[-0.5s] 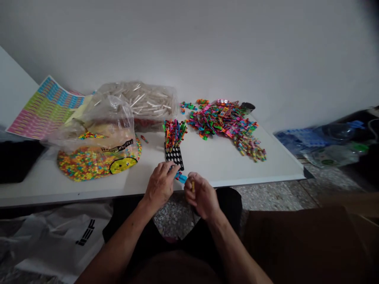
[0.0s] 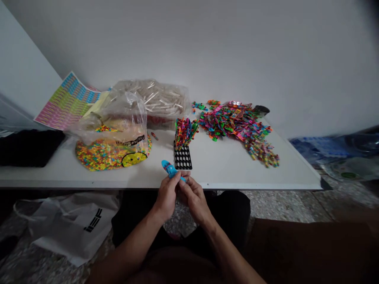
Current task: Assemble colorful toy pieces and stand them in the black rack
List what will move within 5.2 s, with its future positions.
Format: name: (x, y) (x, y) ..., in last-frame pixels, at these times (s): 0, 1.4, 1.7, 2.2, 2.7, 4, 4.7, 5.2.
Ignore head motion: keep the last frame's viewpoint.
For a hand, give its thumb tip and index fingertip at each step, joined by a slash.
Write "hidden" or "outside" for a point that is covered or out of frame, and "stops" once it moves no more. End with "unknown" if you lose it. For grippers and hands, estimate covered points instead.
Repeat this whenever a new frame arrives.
blue toy skateboard: (171, 170) (163, 169) (163, 168) (168, 165) (209, 145) (189, 133) (189, 133) hidden
small clear candy tube: hidden (178, 183) (178, 185) (177, 186) (193, 152) hidden hidden hidden
green and blue toy skateboard: hidden hidden hidden hidden hidden hidden (229, 129) (209, 158)
left hand: (178, 171)/(185, 174) (170, 167)/(170, 166) (172, 168)/(173, 168) (175, 169)/(178, 170) (181, 168)/(181, 159) (180, 170)/(180, 164) (180, 168)/(180, 162) (210, 166)/(203, 153)
right hand: (182, 179)/(182, 187) (183, 187)/(175, 192) (184, 187)/(181, 203) (180, 189)/(175, 196) (191, 155)/(191, 155) (208, 135)/(209, 135) (230, 131)/(229, 138) (224, 165)/(218, 171)

